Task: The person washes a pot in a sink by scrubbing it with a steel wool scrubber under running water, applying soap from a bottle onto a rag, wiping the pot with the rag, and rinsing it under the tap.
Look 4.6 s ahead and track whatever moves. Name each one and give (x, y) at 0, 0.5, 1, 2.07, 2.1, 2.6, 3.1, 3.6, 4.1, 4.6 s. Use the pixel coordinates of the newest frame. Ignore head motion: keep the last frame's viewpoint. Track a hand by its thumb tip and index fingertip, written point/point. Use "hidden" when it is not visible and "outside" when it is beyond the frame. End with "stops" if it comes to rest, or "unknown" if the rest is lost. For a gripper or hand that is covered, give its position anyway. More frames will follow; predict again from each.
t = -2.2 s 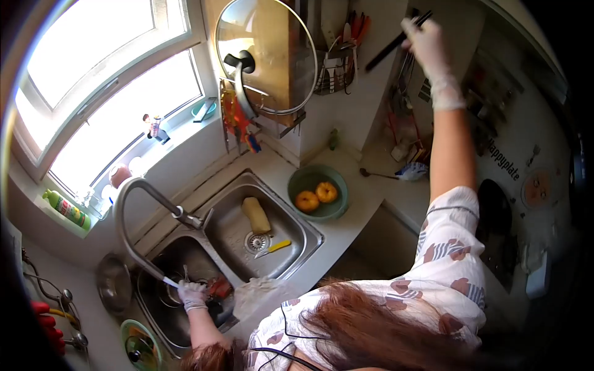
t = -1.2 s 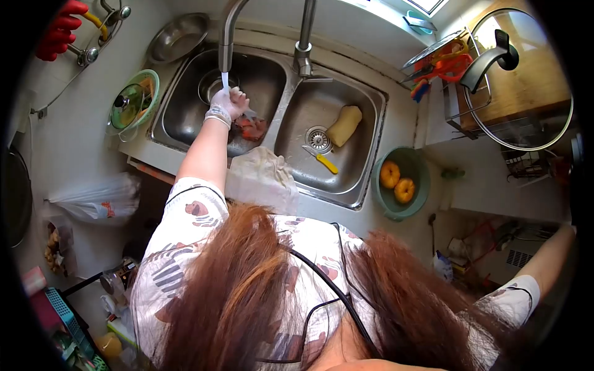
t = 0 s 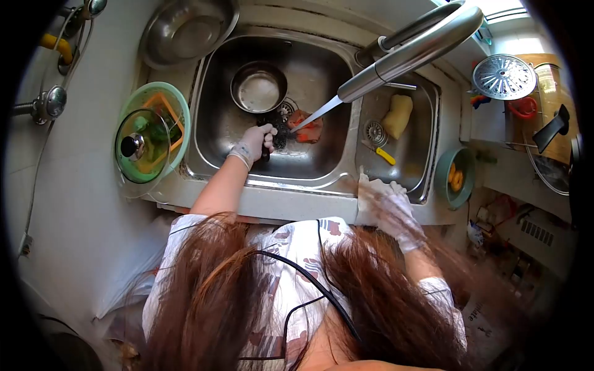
small steel pot with black handle: (259, 88) (270, 94) (288, 110) (302, 125) (300, 122) (291, 103) (330, 94) (325, 124) (323, 130) (351, 147)
orange rag: (305, 126) (298, 142) (287, 118) (286, 107) (293, 106) (317, 104) (355, 124) (346, 92) (324, 87) (348, 110)
white cloth: (376, 199) (400, 201) stops
dark steel wool scrubber: (277, 126) (270, 132) (264, 138) stops
left hand: (271, 124)/(274, 131) (270, 154)/(275, 157) (279, 159)/(277, 169) (287, 172)/(282, 182) (285, 170)/(280, 180) (278, 155)/(269, 150) (316, 136)/(310, 142) (336, 154)/(343, 124) (317, 161)/(331, 128) (336, 171)/(350, 138)
right hand: (375, 205)/(373, 197) (300, 139)/(297, 132) (287, 127)/(289, 123) (297, 120)/(294, 115) (300, 122)/(297, 116) (319, 92)/(319, 93) (364, 112)/(364, 109) (336, 118)/(337, 99) (328, 98)/(327, 92) (347, 96)/(340, 104)

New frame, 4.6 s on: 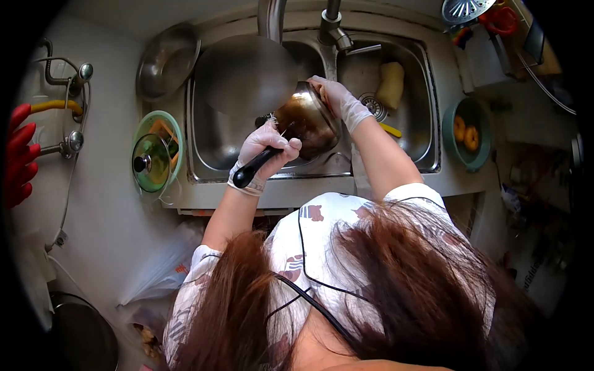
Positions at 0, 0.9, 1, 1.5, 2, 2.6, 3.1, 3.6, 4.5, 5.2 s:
small steel pot with black handle: (304, 121) (267, 102) (271, 105) (277, 107) (293, 110) (277, 68) (233, 78) (235, 58) (243, 92) (268, 103)
orange rag: (316, 90) (303, 109) (299, 79) (294, 75) (284, 62) (357, 110) (362, 124) (366, 136) stops
left hand: (283, 145)/(293, 111) (255, 131)/(242, 146) (260, 141)/(245, 154) (267, 139)/(253, 148) (291, 145)/(299, 136) (287, 86)/(287, 79) (259, 77)/(258, 72) (212, 111)/(208, 102) (237, 116)/(247, 111) (235, 106)/(246, 96)
right hand: (311, 77)/(306, 86) (303, 84)/(292, 84) (295, 71)/(283, 76) (296, 83)/(288, 74) (281, 62)/(273, 63) (358, 97)/(352, 96) (285, 110)/(282, 91) (258, 95)/(261, 103) (285, 135)/(282, 128) (318, 131)/(319, 121)

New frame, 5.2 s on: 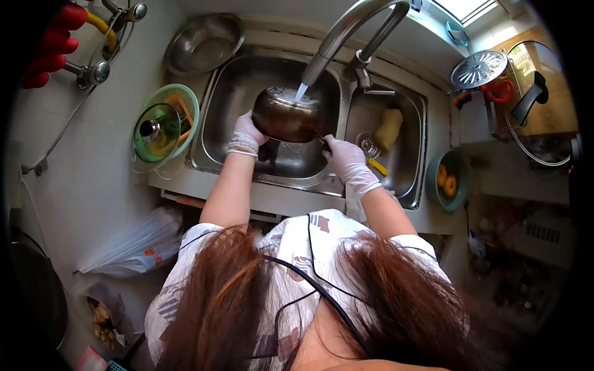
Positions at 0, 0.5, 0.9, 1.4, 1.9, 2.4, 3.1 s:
small steel pot with black handle: (288, 114) (283, 110) (261, 83) (203, 37) (200, 44) (205, 44) (205, 44)
white cloth: (355, 202) (355, 202) (355, 202) (355, 202) (355, 202) (355, 202) (398, 195)
curved steel faucet spout: (345, 28) (345, 28) (345, 28) (345, 28) (345, 28) (344, 63) (398, 91)
left hand: (258, 106)/(270, 101) (246, 118)/(254, 127) (272, 112)/(283, 118) (201, 52)/(205, 61) (192, 68)/(185, 70) (321, 125)/(317, 132) (356, 203)/(360, 197)
right hand: (329, 149)/(331, 141) (305, 139)/(309, 150) (282, 122)/(276, 134) (299, 140)/(295, 142) (329, 134)/(327, 132) (334, 94)/(328, 85) (377, 171)/(379, 163)

